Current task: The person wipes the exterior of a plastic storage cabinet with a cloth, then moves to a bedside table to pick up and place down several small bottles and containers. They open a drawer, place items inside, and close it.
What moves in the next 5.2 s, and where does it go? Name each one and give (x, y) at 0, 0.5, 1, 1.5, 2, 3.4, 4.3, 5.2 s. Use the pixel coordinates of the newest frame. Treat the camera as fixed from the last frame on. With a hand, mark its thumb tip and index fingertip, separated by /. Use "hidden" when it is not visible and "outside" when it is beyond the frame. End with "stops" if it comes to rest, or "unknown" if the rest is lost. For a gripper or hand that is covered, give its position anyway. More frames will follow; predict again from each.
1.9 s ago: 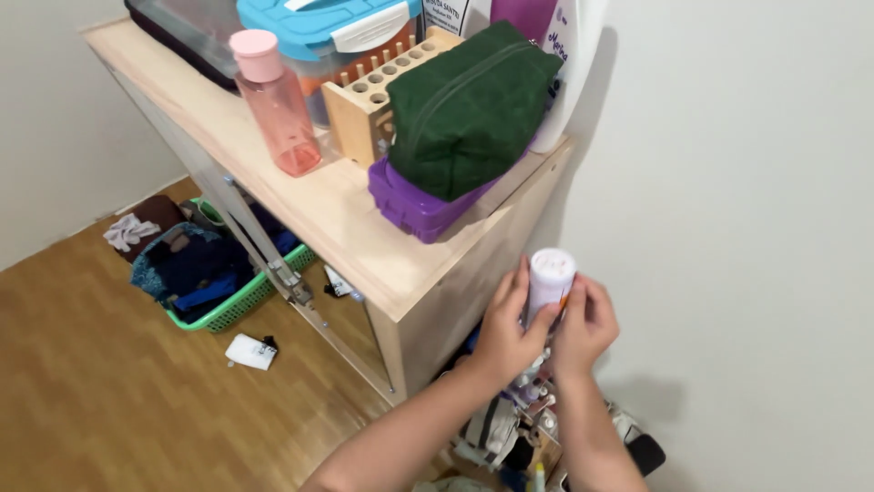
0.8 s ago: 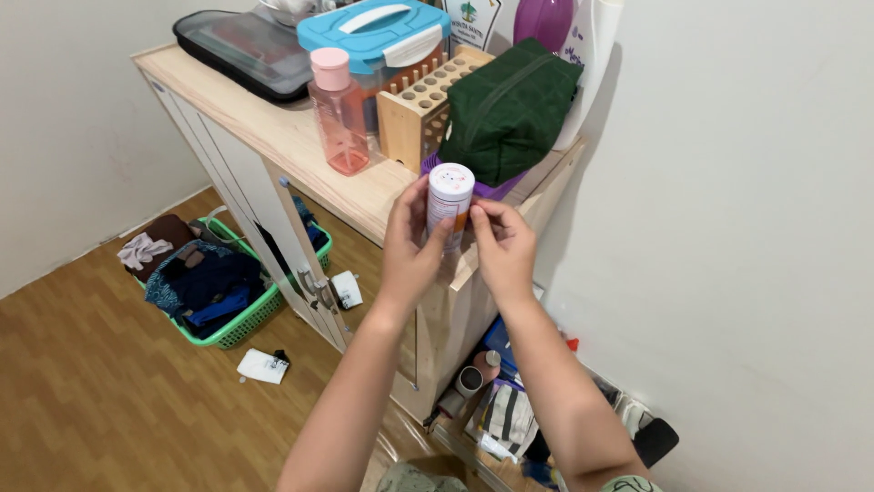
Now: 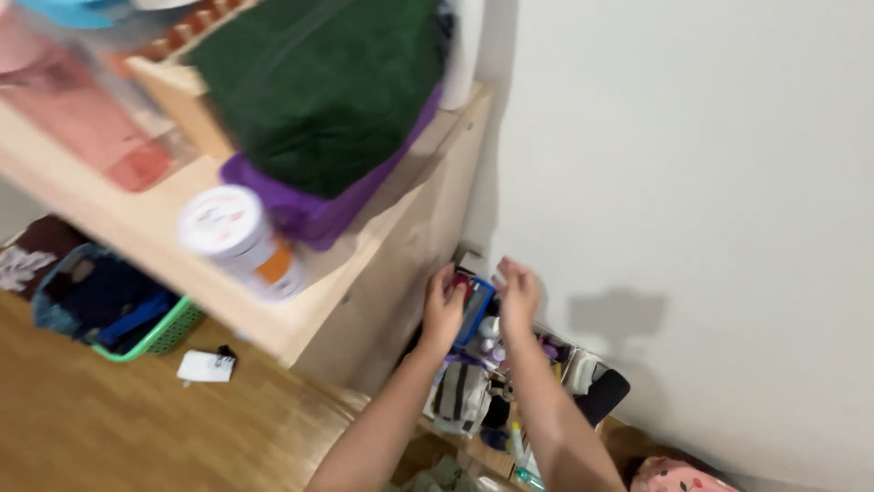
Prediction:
jar with magenta lid: (460, 284) (460, 287) (457, 287) (469, 283) (504, 307) (85, 221) (118, 216) (118, 216)
left hand: (462, 282)/(449, 263) (468, 301)/(452, 275) (464, 288)/(458, 285) (485, 294)/(468, 289) (526, 342)/(492, 310) (131, 260)/(126, 224) (479, 347)/(489, 340) (444, 316)/(438, 327)
right hand: (510, 263)/(508, 266) (479, 299)/(478, 298) (466, 297)/(466, 298) (494, 293)/(488, 290) (561, 295)/(556, 291) (146, 276)/(135, 276) (511, 316)/(512, 311) (470, 329)/(469, 346)

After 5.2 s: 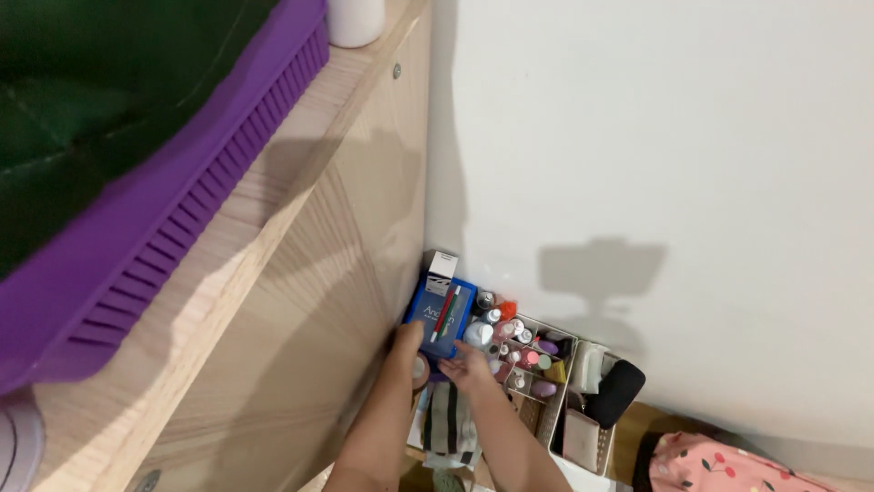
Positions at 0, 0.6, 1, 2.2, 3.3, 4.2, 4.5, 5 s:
white powder bottle with orange label: (16, 444) (16, 444) (16, 444) (16, 444) (16, 444) (16, 444) outside outside
left hand: (423, 325)/(418, 338) (413, 333)/(413, 339) (424, 332)/(420, 339) (426, 323)/(431, 328) (467, 293)/(455, 271) unknown
right hand: (454, 337)/(456, 354) (455, 353)/(457, 356) (435, 352)/(440, 352) (432, 320)/(429, 325) (490, 306)/(502, 287) outside outside outside

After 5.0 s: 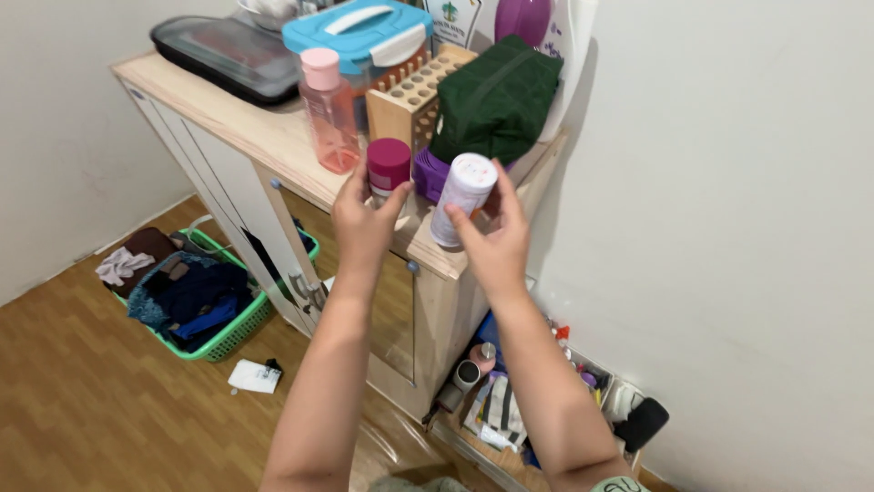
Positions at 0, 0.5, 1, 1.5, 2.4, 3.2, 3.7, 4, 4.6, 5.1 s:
white powder bottle with orange label: (462, 200) (611, 214) (610, 264) (551, 298) (515, 303) stops
jar with magenta lid: (388, 172) (540, 204) (555, 257) (519, 293) (503, 315) (491, 332) (490, 338) (494, 329) (499, 324) (499, 322)
left hand: (416, 184)/(368, 151) (584, 237)/(538, 173) (575, 267)/(548, 241) (538, 293)/(514, 282) (521, 311)/(495, 307) (511, 333)/(486, 322) (510, 338)/(486, 323) (504, 325)/(492, 316) (504, 321)/(490, 309) (510, 330)/(506, 316)
right hand: (444, 207)/(493, 160) (597, 218)/(659, 188) (601, 267)/(641, 250) (542, 299)/(562, 286) (533, 319)/(533, 307) (523, 334)/(537, 321) (513, 334)/(523, 322) (515, 328)/(527, 316) (552, 320)/(556, 317) (533, 319)/(540, 334)

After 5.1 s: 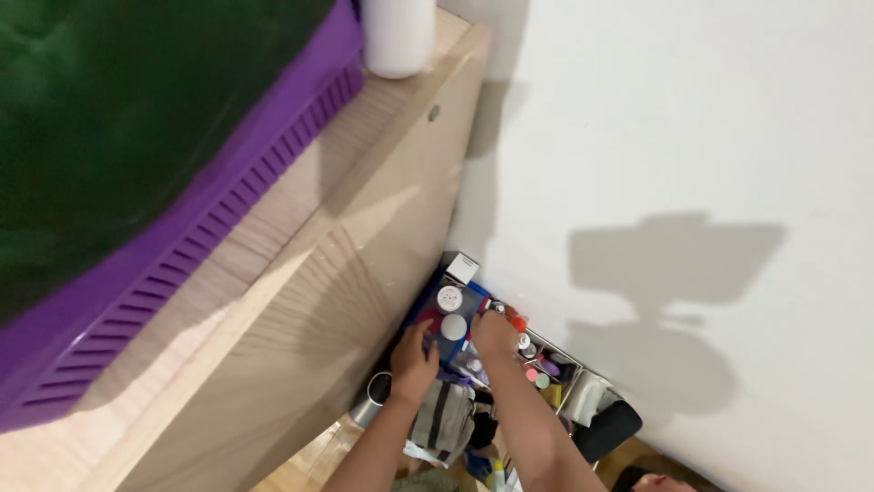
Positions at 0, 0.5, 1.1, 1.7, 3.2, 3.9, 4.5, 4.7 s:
red and green pens: (477, 320) (469, 340) (476, 331) (464, 426) outside (417, 491) outside outside
white-fronted lower drawer: hidden hidden hidden hidden (417, 444) (423, 437) (412, 456) (405, 463)
left hand: (435, 342)/(431, 320) (427, 346)/(432, 329) (422, 345)/(429, 332) (473, 403)/(467, 383) (423, 490)/(421, 489) (427, 441)/(426, 439) (406, 475)/(405, 471) (397, 486)/(396, 478)
right hand: (474, 315)/(483, 331) (482, 307)/(488, 315) (484, 300)/(492, 307) (479, 376)/(477, 375) (436, 470)/(428, 469) (437, 458)/(439, 454) (408, 479)/(415, 473) (400, 491)/(403, 488)

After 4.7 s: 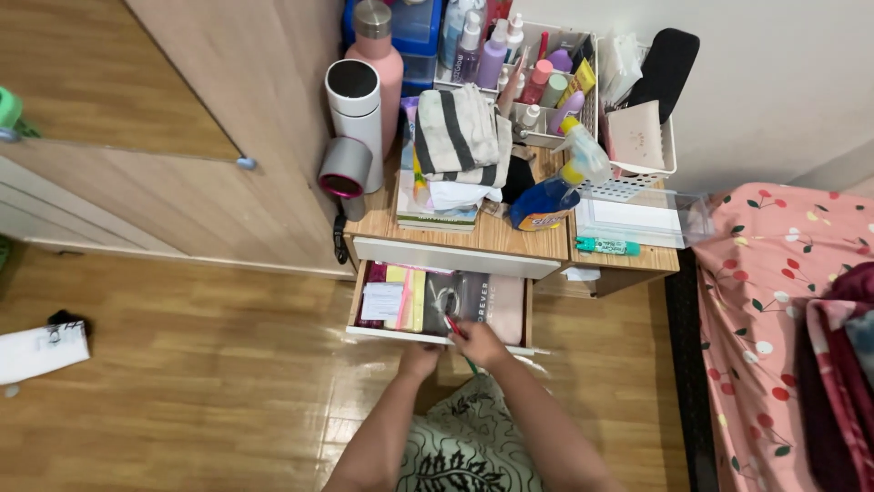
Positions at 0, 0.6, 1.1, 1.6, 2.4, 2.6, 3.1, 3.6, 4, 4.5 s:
red and green pens: (462, 342) (486, 335) (521, 344) (526, 329) (494, 298) (498, 300) (508, 298) (521, 300) (528, 294) (483, 297)
translucent plastic pouch with lettering: (489, 303) (489, 303) (493, 320) (501, 317) (484, 323) (487, 325) (489, 322) (495, 320) (495, 316) (482, 311)
left hand: (444, 344)/(438, 343) (459, 365)/(439, 376) (473, 328)/(465, 310) (486, 325)/(487, 318) (458, 326)/(458, 334) (465, 331)/(464, 335) (466, 326)/(458, 323) (467, 325)/(462, 318) (474, 327)/(474, 317) (478, 325)/(479, 315)
right hand: (450, 337)/(452, 337) (476, 327)/(475, 324) (515, 326)/(514, 323) (518, 319)/(511, 319) (489, 302)/(495, 304) (491, 303)/(498, 306) (499, 301)/(502, 307) (509, 306)/(514, 315) (511, 300)/(517, 308) (478, 292)/(486, 288)

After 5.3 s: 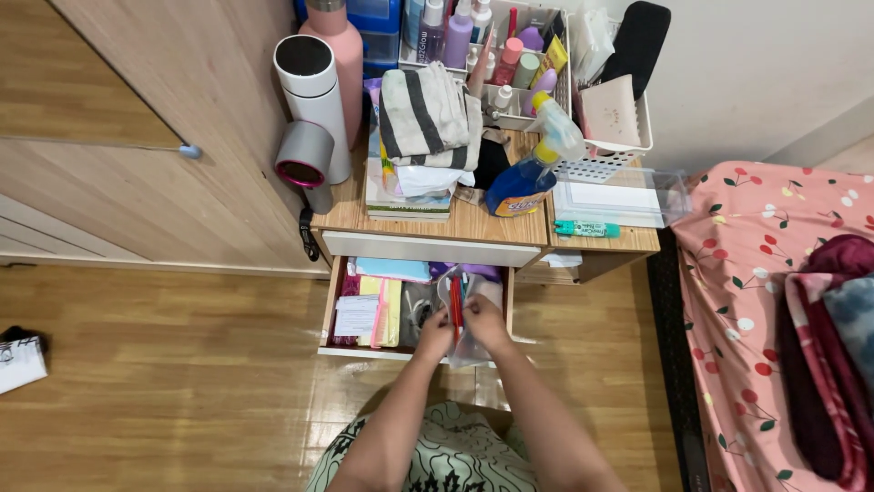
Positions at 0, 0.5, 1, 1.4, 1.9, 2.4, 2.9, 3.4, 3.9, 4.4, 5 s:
white-fronted lower drawer: (415, 313) (415, 313) (415, 313) (415, 313) (419, 322) (419, 328) (408, 308) (416, 316) (425, 294) stops
left hand: (458, 326)/(457, 306) (471, 318)/(460, 324) (452, 319)/(455, 322) (452, 337)/(452, 334) (437, 378)/(430, 350) (419, 359)/(420, 355) (405, 324)/(411, 315) (395, 334)/(371, 323) (408, 294)/(388, 289) (414, 313)/(391, 289) (468, 326)/(443, 298)
right hand: (462, 307)/(462, 303) (482, 303)/(484, 286) (460, 334)/(448, 316) (450, 332)/(442, 307) (444, 383)/(441, 352) (459, 353)/(463, 347) (460, 325)/(461, 318) (456, 340)/(456, 335) (463, 313)/(462, 297) (459, 322)/(468, 295) (492, 337)/(502, 301)

